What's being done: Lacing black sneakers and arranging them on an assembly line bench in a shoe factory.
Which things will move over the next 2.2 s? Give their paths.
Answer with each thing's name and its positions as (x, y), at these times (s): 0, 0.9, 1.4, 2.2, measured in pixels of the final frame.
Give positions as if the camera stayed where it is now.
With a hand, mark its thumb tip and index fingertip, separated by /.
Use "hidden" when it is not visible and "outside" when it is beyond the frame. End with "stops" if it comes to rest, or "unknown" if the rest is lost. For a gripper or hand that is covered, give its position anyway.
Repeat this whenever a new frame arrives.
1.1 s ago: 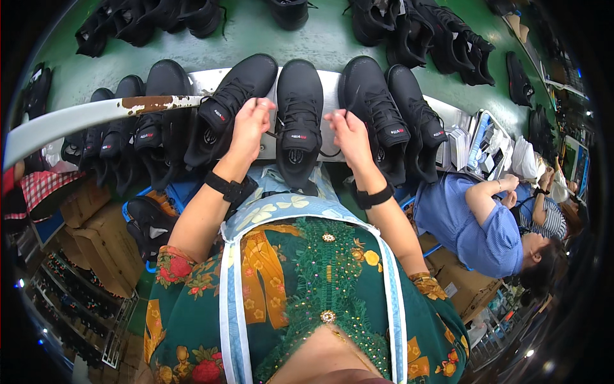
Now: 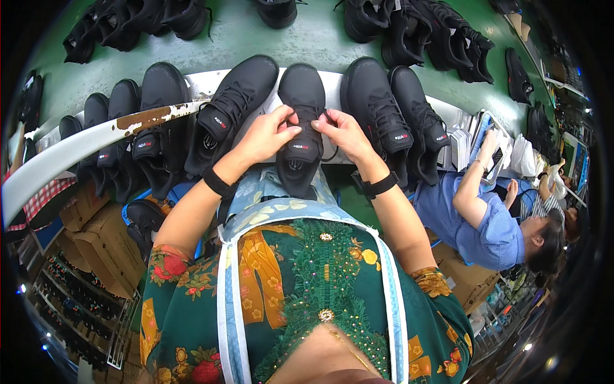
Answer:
left hand: (298, 129)/(294, 122) (293, 114)/(288, 116) (282, 127)/(277, 127) (292, 138)/(287, 129)
right hand: (316, 124)/(319, 128) (317, 118)/(324, 119) (323, 126)/(325, 131) (309, 138)/(321, 135)

